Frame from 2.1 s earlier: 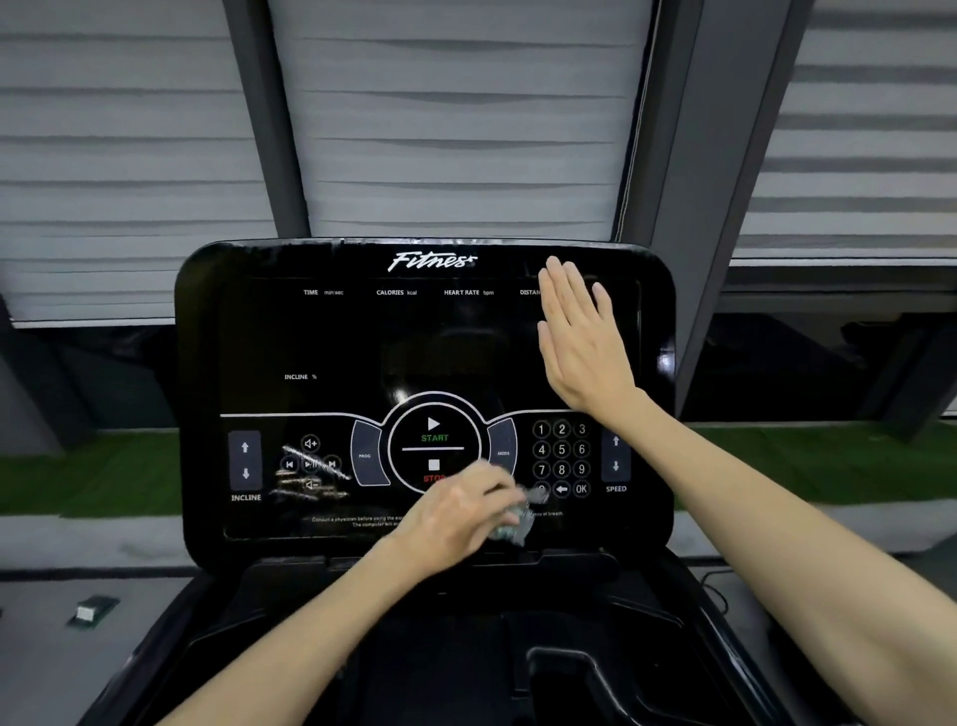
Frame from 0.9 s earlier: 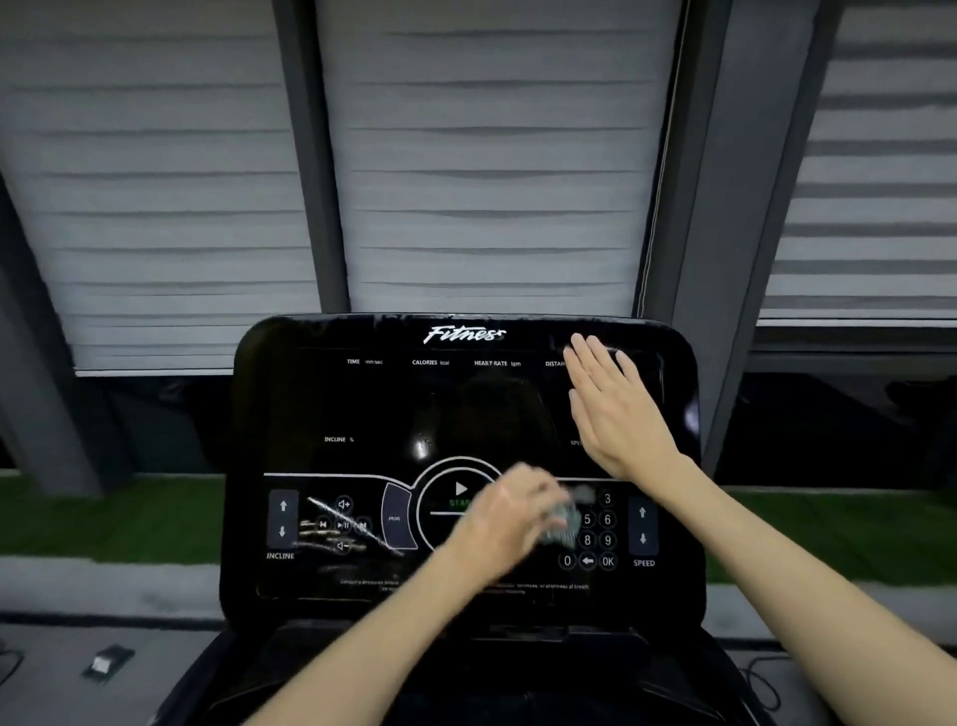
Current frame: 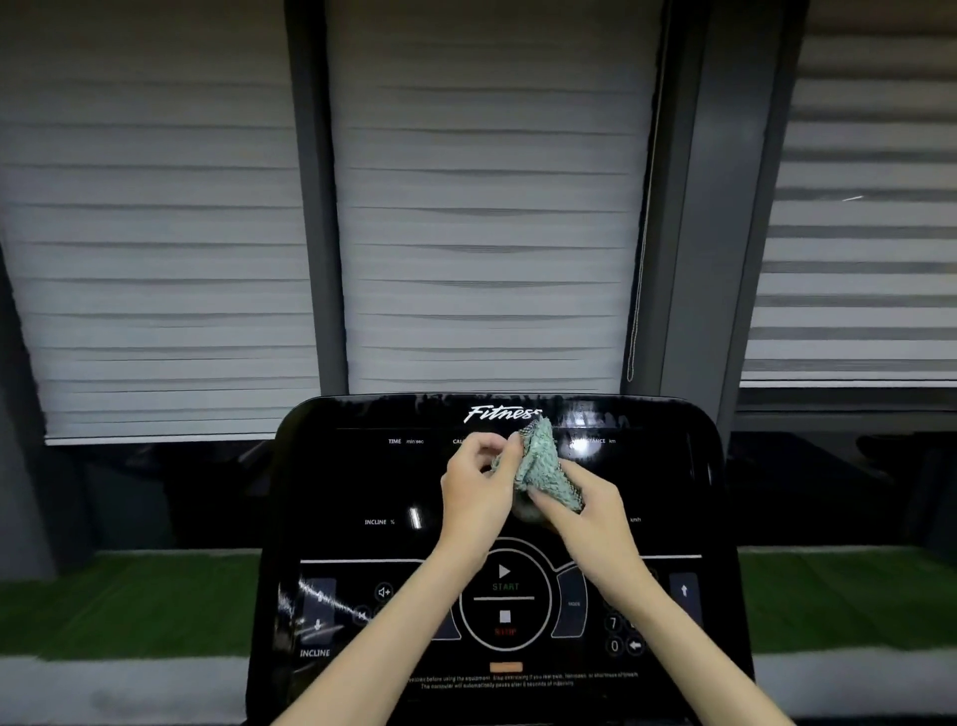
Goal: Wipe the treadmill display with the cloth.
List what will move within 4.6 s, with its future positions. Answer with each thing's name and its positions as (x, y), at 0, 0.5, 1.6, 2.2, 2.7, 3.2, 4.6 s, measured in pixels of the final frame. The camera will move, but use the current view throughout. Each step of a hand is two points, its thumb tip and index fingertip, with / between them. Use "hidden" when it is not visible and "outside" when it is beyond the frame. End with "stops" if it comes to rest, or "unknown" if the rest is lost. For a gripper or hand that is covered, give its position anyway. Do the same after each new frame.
green cleaning cloth: (543, 464) (520, 479) (462, 381) (346, 399) (347, 391) (542, 398) (677, 404)
left hand: (517, 433)/(517, 450) (497, 451)/(494, 454) (349, 450)/(322, 413) (330, 456)/(312, 408) (329, 456)/(311, 410) (411, 420)/(403, 379) (420, 426)/(401, 386)
right hand: (528, 487)/(521, 463) (526, 456)/(512, 459) (477, 407)/(466, 372) (337, 424)/(331, 406) (330, 426)/(328, 396) (533, 407)/(533, 390) (669, 413)/(686, 386)

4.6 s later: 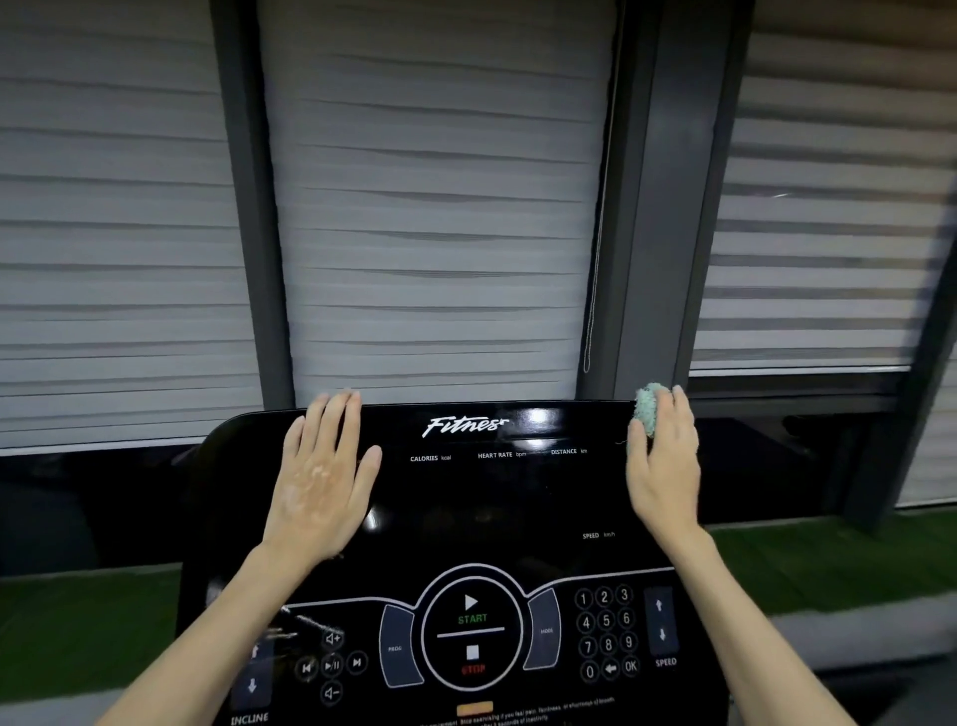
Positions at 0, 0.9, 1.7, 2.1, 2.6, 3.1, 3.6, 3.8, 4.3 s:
green cleaning cloth: (649, 409) (426, 457) (259, 683) (245, 561) (323, 493) (428, 475) (427, 565) (483, 477) (548, 458)
left hand: (371, 444)/(348, 398) (296, 464)/(303, 414) (290, 461)/(306, 414) (272, 452)/(306, 406) (275, 453)/(302, 408) (293, 461)/(299, 413) stops
right hand: (641, 419)/(657, 389) (407, 497)/(417, 445) outside/(234, 713) (268, 613)/(224, 561) (348, 531)/(308, 480) (455, 516)/(420, 476) (484, 598)/(415, 563) (495, 509)/(473, 470) (568, 505)/(537, 455)

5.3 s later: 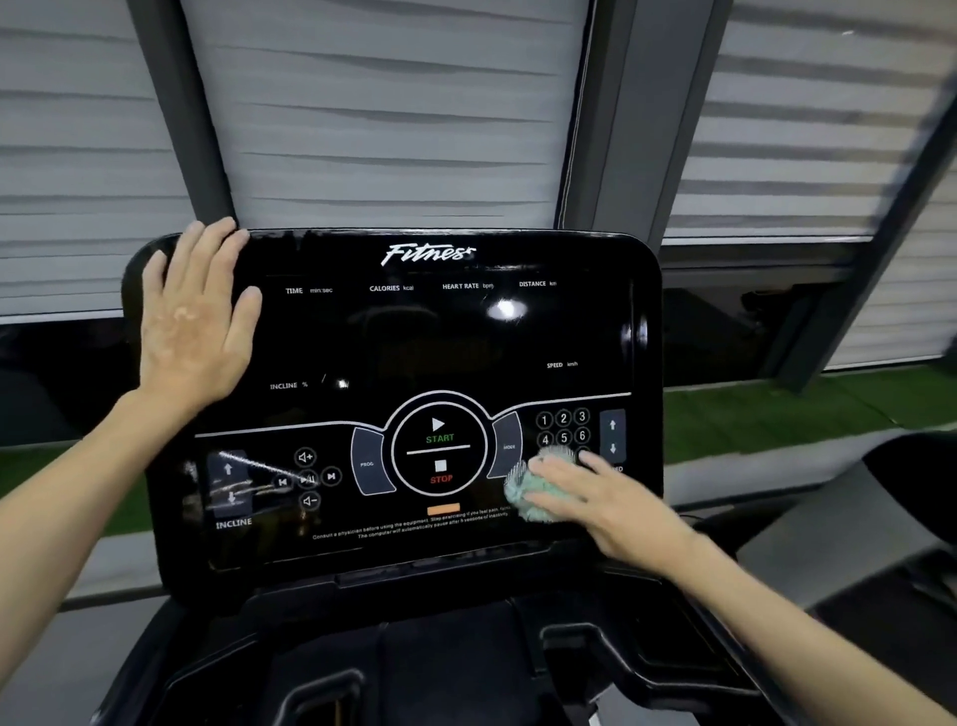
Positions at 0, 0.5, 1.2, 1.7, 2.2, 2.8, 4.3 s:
green cleaning cloth: (538, 484) (602, 464) (448, 552) (367, 568) (385, 564) (325, 561) (338, 554)
right hand: (593, 510)/(527, 488) (634, 503)/(590, 463) (485, 573)/(445, 562) (414, 594)/(363, 573) (427, 589)/(381, 575) (364, 602)/(315, 567) (341, 577)/(339, 569)

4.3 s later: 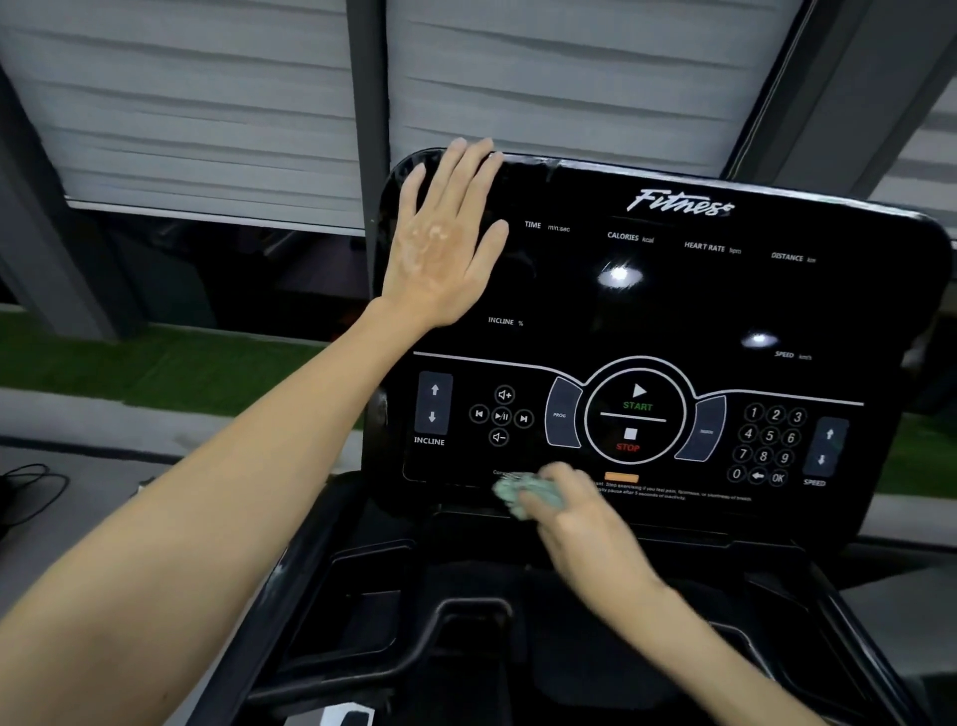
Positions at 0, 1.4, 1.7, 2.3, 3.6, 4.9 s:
green cleaning cloth: (525, 493) (675, 508) (706, 508) (473, 505) (550, 535) (764, 556)
left hand: (496, 219)/(487, 153) (579, 332)/(593, 270) (580, 332)/(592, 269) (584, 334)/(598, 272) (579, 332)/(594, 270) (578, 334)/(588, 270)
right hand: (535, 515)/(517, 505) (678, 521)/(663, 509) (712, 527)/(685, 509) (472, 548)/(460, 504) (585, 552)/(545, 514) (801, 575)/(757, 527)

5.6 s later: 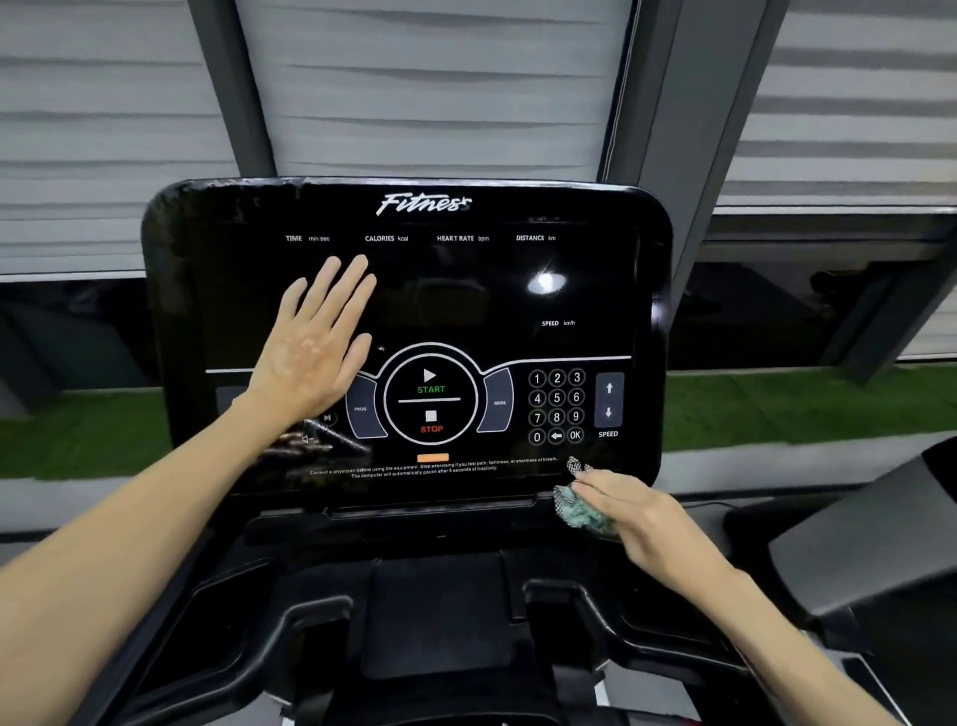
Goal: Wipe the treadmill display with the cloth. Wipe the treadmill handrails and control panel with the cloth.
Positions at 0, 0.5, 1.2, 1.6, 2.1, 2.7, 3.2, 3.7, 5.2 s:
green cleaning cloth: (582, 506) (410, 425) (148, 466) (116, 459) (170, 492) (219, 507) (209, 547) (248, 512) (177, 590)
left hand: (366, 334)/(363, 276) (402, 410)/(403, 380) (163, 463)/(154, 454) (113, 450)/(121, 429) (167, 499)/(167, 459) (204, 511)/(219, 497) (186, 561)/(227, 536) (222, 513)/(253, 490) (151, 597)/(181, 567)
right hand: (618, 510)/(570, 481) (401, 413)/(391, 389) (168, 436)/(147, 431) (149, 388)/(165, 355) (173, 376)/(180, 313) (169, 375)/(172, 313) stops

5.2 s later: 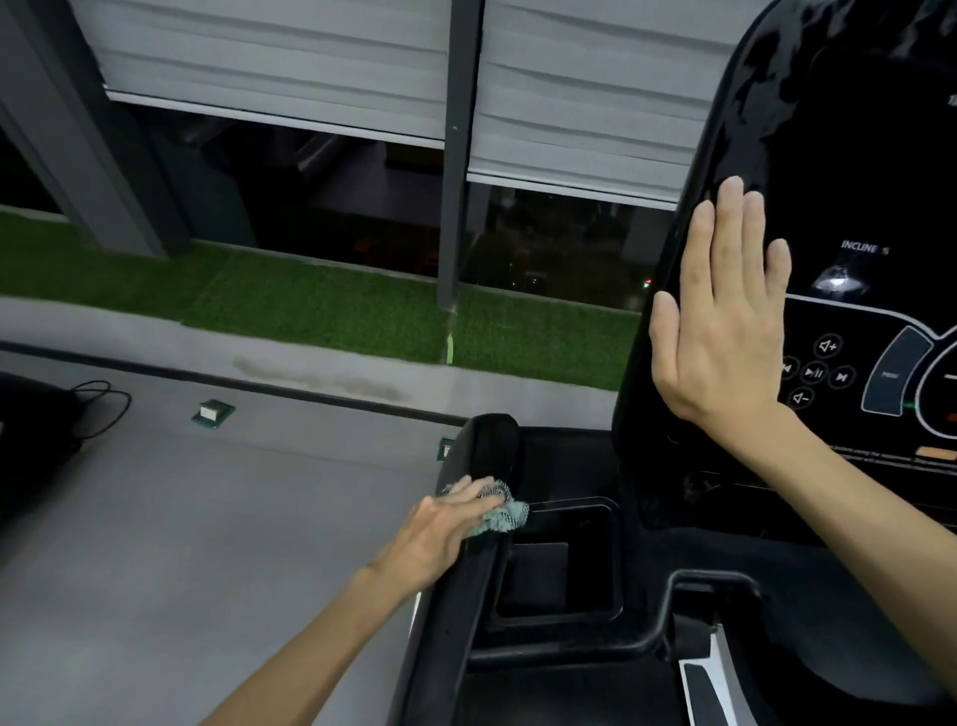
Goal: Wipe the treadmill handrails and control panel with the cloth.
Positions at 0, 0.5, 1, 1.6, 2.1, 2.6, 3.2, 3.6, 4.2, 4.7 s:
green cleaning cloth: (496, 509) (508, 485) (522, 448) (495, 533) (497, 537) (503, 512) (495, 546) (464, 691) (478, 655) (474, 614)
left hand: (470, 510)/(495, 485) (491, 488)/(514, 471) (506, 442)/(522, 429) (477, 538)/(501, 508) (477, 542)/(504, 519) (481, 520)/(503, 493) (472, 550)/(497, 521) (435, 702)/(478, 668) (453, 683)/(490, 655) (452, 631)/(472, 591)
right hand: (669, 281)/(719, 196) (670, 285)/(718, 200) (669, 282)/(717, 195) (658, 302)/(709, 223) (626, 365)/(676, 295) stops

